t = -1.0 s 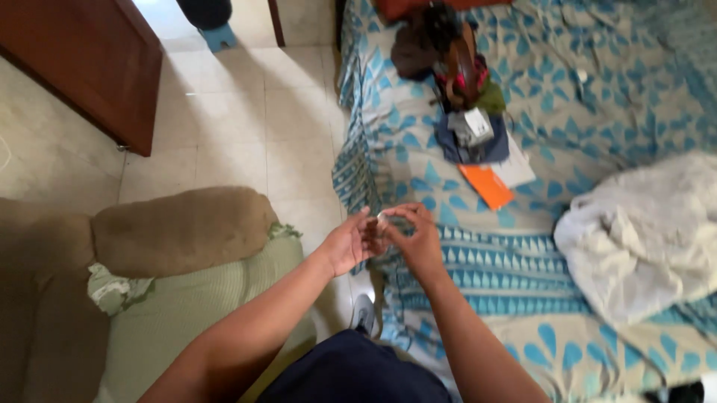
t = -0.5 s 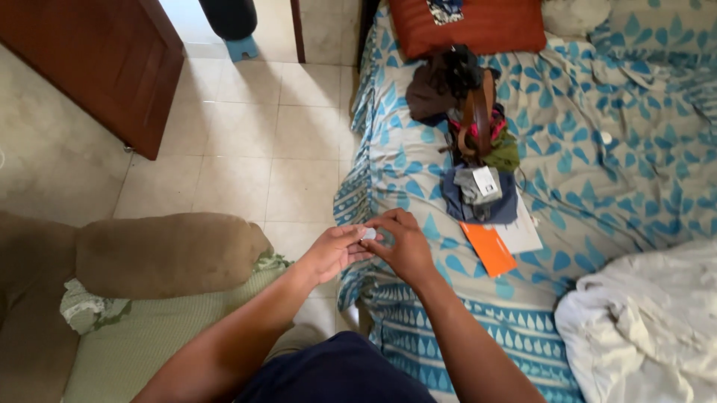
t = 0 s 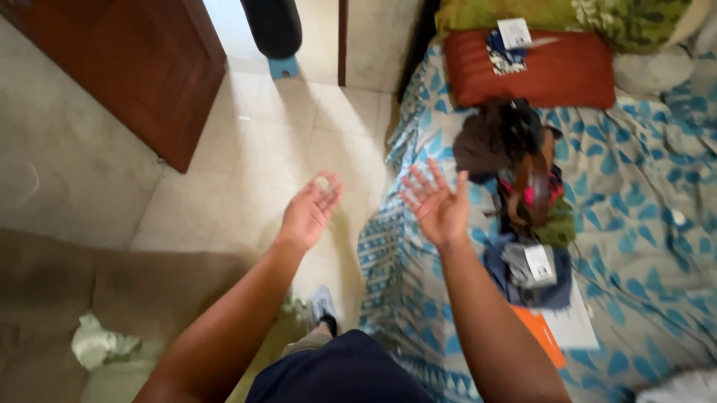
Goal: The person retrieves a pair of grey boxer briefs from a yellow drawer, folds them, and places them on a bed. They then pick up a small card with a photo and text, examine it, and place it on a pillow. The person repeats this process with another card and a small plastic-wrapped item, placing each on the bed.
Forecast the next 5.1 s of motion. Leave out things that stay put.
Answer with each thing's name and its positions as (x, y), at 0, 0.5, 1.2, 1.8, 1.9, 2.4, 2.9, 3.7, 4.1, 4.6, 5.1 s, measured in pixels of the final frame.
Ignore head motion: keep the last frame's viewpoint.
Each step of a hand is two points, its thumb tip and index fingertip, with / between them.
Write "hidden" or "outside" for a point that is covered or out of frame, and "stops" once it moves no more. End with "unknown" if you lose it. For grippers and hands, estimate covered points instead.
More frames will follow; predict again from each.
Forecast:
small plastic-wrapped item: (322, 184) (311, 48) (358, 24) (373, 19) (375, 20) (373, 20) hidden hidden hidden hidden hidden
left hand: (315, 186)/(325, 176) (305, 46)/(316, 44) (356, 22)/(363, 24) (373, 21)/(377, 25) (374, 22)/(378, 27) (370, 21)/(375, 23) (349, 55)/(366, 45) (383, 25)/(390, 16) outside/(450, 5) (444, 60)/(452, 104) (380, 154)/(351, 195)
right hand: (463, 174)/(426, 161) (378, 51)/(381, 45) (365, 17)/(365, 21) (376, 9)/(377, 16) (377, 10)/(377, 17) (376, 16)/(377, 18) (374, 45)/(379, 45) (392, 12)/(396, 13) outside/(442, 4) (381, 74)/(423, 71) (325, 170)/(347, 188)

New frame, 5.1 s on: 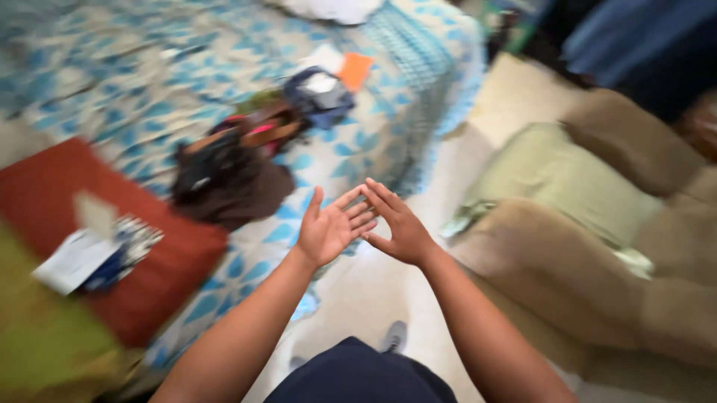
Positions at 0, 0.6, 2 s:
left hand: (317, 184)/(367, 185) (418, 168)/(451, 162) (486, 40)/(484, 45)
right hand: (365, 237)/(367, 189) (595, 204)/(551, 180) (546, 62)/(534, 67)

